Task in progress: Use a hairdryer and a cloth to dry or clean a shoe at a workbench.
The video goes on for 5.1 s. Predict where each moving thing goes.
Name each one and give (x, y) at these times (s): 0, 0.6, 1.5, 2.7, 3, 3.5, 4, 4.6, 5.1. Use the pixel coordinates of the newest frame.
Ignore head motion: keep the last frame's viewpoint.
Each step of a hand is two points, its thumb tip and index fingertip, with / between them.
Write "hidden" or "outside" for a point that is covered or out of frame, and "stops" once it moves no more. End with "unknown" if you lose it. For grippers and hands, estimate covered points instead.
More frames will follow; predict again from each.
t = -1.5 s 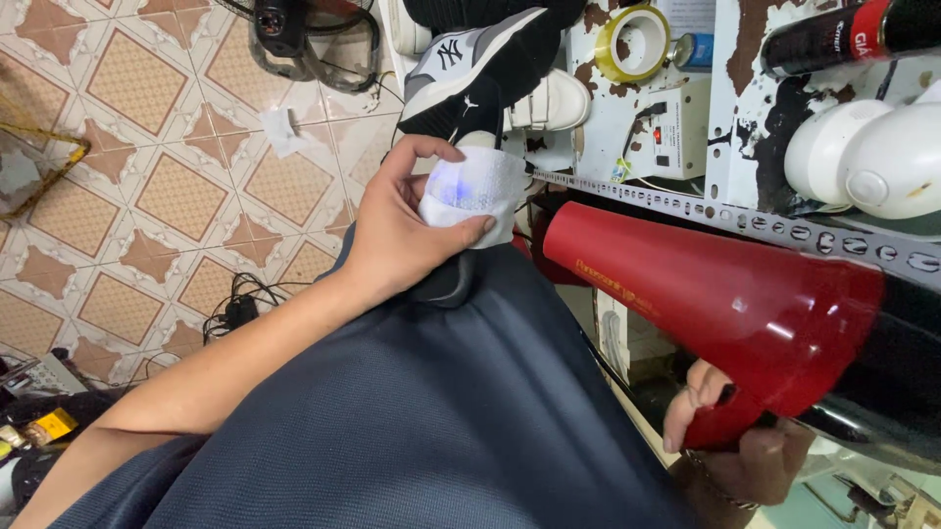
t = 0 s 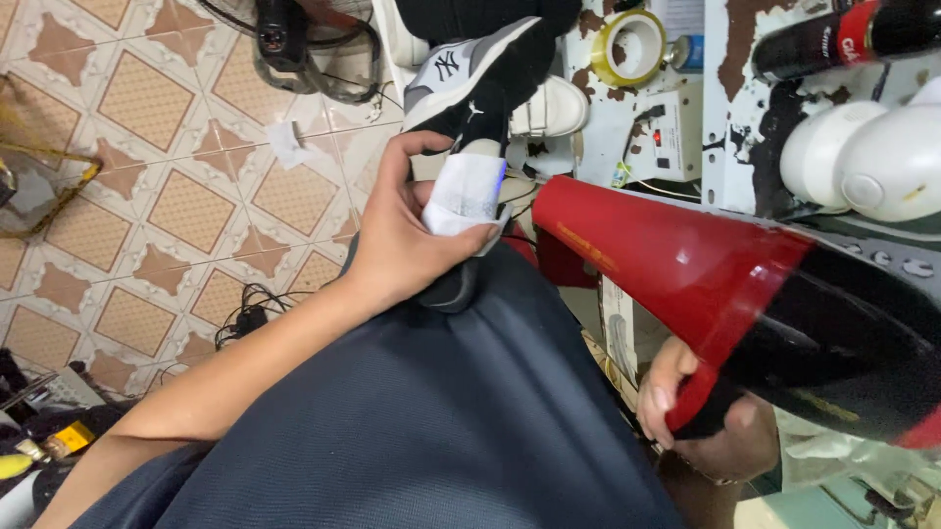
red and black hair dryer: (750, 301) (716, 321) (719, 329) (748, 314) (725, 310) (711, 313) (747, 319) (746, 315) (733, 312)
left hand: (488, 227)/(445, 142) (485, 230)/(476, 180) (485, 231)/(474, 184) (488, 231)/(470, 168) (490, 233)/(471, 163) (489, 232)/(473, 162) (472, 208)/(466, 159) (467, 206)/(453, 154) (460, 201)/(457, 148)
right hand: (753, 411)/(688, 359) (735, 417)/(665, 419) (743, 423)/(676, 431) (705, 406)/(699, 360) (687, 405)/(688, 350) (686, 406)/(682, 346) (699, 409)/(685, 365) (693, 408)/(686, 361) (698, 400)/(686, 355)

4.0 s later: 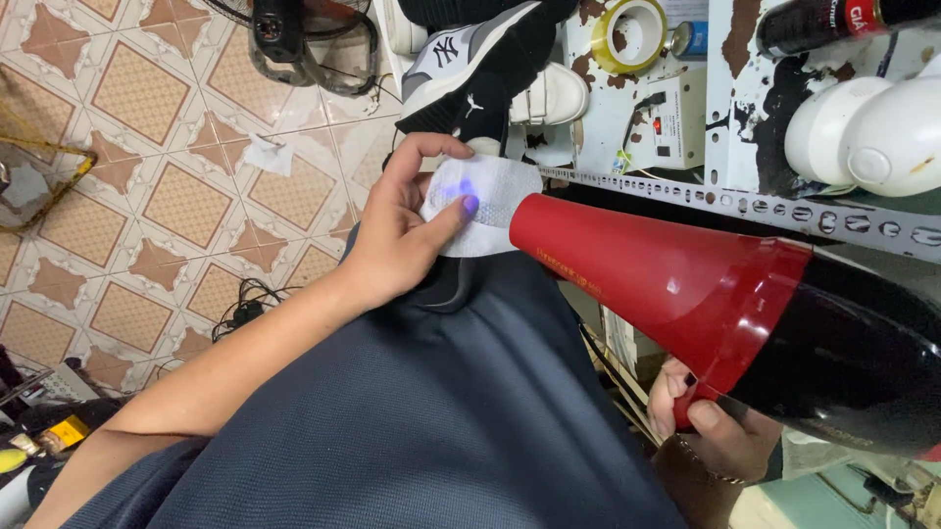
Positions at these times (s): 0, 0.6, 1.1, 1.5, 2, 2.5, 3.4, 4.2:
red and black hair dryer: (750, 316) (749, 312) (736, 309) (751, 300) (740, 298) (720, 299) (702, 288) (689, 294)
white cloth: (482, 203) (464, 200) (471, 198) (478, 183) (411, 145) (414, 149) (409, 151) (406, 151)
black Puma shoe with grey stripe: (468, 173) (467, 174) (469, 175) (464, 186) (463, 194) (461, 191) (474, 191) (473, 191)
left hand: (474, 206)/(468, 157) (469, 203)/(456, 151) (463, 198)/(460, 146) (472, 227)/(454, 217) (395, 161)/(422, 145) (455, 210)/(442, 152) (461, 213)/(441, 156) (461, 210)/(450, 164)
right hand: (702, 407)/(688, 363) (696, 405)/(689, 358) (701, 397)/(689, 353) (712, 396)/(687, 361) (698, 395)/(682, 352) (689, 389)/(671, 347) (665, 377)/(664, 330) (660, 380)/(650, 338)

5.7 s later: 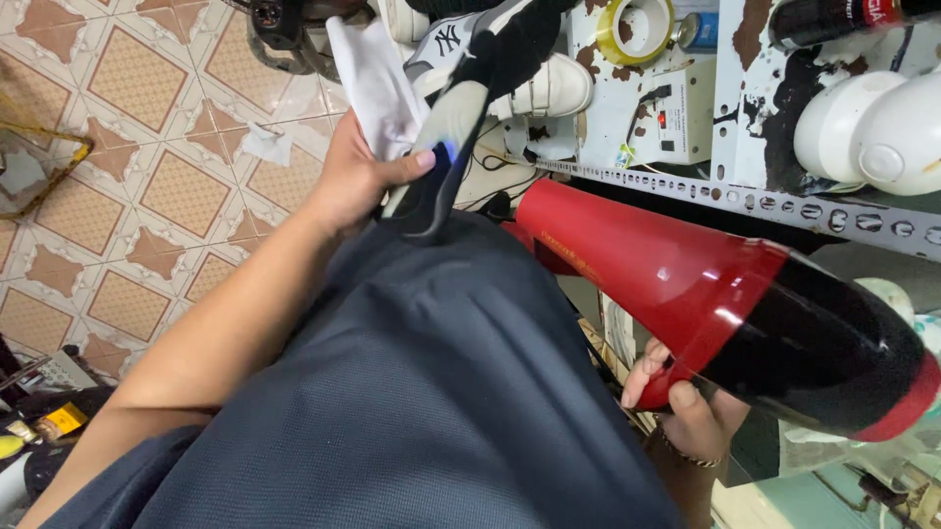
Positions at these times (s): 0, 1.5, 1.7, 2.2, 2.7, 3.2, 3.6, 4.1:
red and black hair dryer: (723, 309) (663, 281) (660, 277) (656, 279) (666, 278) (664, 276) (650, 278) (629, 271)
white cloth: (376, 91) (396, 103) (397, 101) (390, 101) (386, 117) (385, 117) (387, 123) (387, 126)
black Puma shoe with grey stripe: (444, 143) (432, 161) stops
left hand: (431, 161)/(422, 109) (407, 148)/(405, 111) (395, 142)/(403, 109) (380, 138)/(399, 105) stops
right hand: (685, 382)/(678, 335) (637, 362)/(643, 310) (634, 360)/(642, 304) (636, 362)/(631, 308) (645, 362)/(635, 309) (638, 358)/(624, 325) (640, 363)/(637, 305) (610, 359)/(611, 320)

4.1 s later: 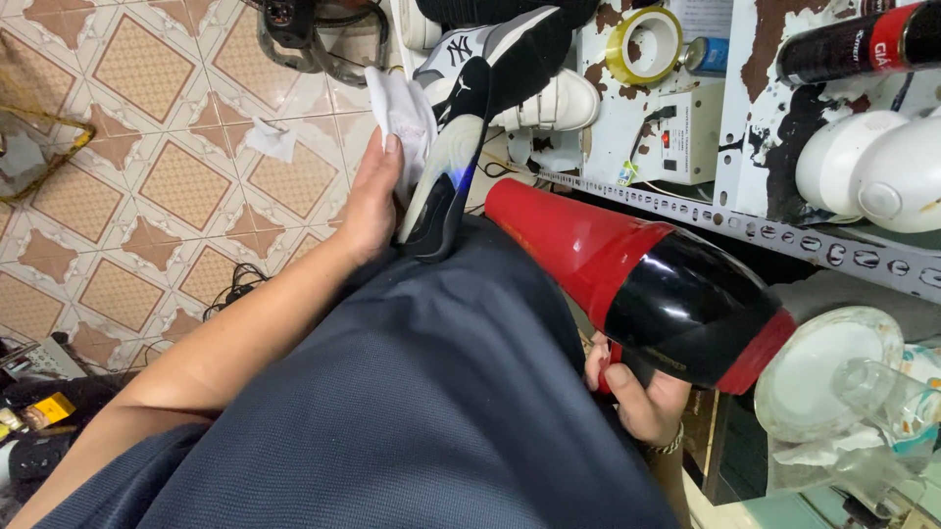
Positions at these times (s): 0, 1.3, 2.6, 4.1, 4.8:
red and black hair dryer: (635, 282) (627, 260) (624, 259) (626, 249) (625, 239)
white cloth: (403, 125) (430, 122) stops
left hand: (390, 140)/(410, 109) (454, 194)/(448, 138) (453, 196)/(448, 142) (452, 198)/(453, 153) (443, 166)/(448, 151)
right hand: (612, 367)/(615, 330) (614, 344)/(606, 312) (608, 344)/(600, 314) (612, 333)/(597, 314) (613, 326)/(594, 306)

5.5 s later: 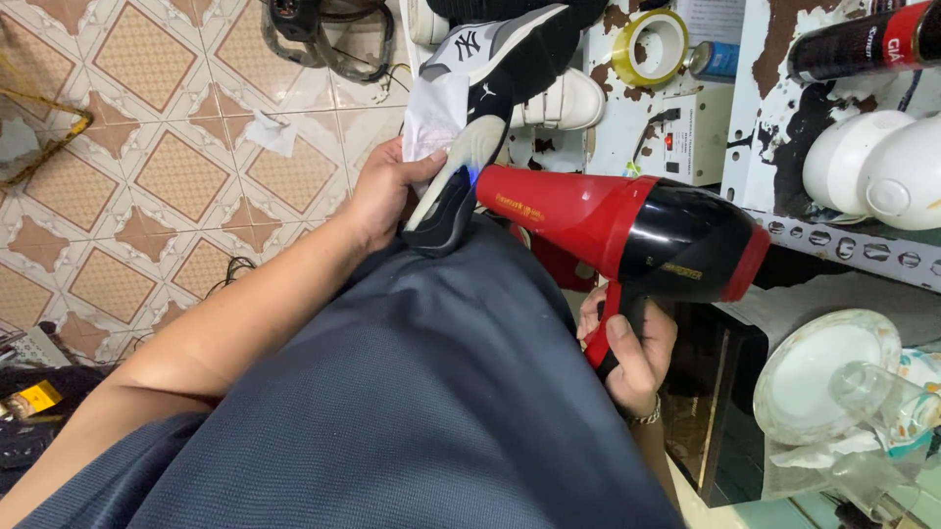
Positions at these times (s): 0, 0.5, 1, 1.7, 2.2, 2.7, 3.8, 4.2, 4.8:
white cloth: (434, 116) (434, 120) (430, 120) (425, 122) (422, 118) (418, 120) (412, 117) (407, 120) (403, 118)
black Puma shoe with grey stripe: (463, 160) (462, 160) (459, 158) (457, 163) (453, 161) (452, 158) (447, 158) (443, 158) (437, 161)
left hand: (442, 153)/(454, 144) (443, 166)/(453, 145) (443, 160)/(453, 144) (435, 154)/(447, 148) (440, 165)/(448, 151) (438, 165)/(446, 145) (435, 162)/(443, 144) (431, 162)/(438, 145) (425, 153)/(434, 136)

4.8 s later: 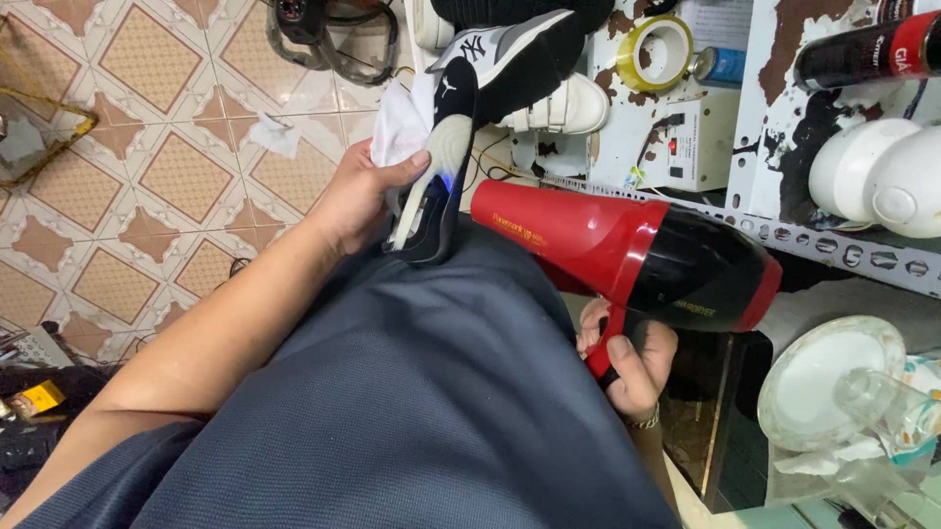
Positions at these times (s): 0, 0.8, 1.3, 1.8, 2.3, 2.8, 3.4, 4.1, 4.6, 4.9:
left hand: (424, 158)/(434, 141) (437, 190)/(432, 153) (442, 190)/(439, 155) (444, 191)/(440, 152) (447, 190)/(443, 154) (442, 185)/(438, 151) (405, 137)/(429, 133) (408, 138)/(441, 149) (408, 140)/(435, 138) (432, 151)/(438, 144)
right hand: (615, 338)/(593, 319) (626, 324)/(601, 302) (607, 334)/(585, 315) (611, 330)/(586, 310) (613, 332)/(589, 312) (620, 336)/(598, 308) (607, 333)/(591, 310) stops

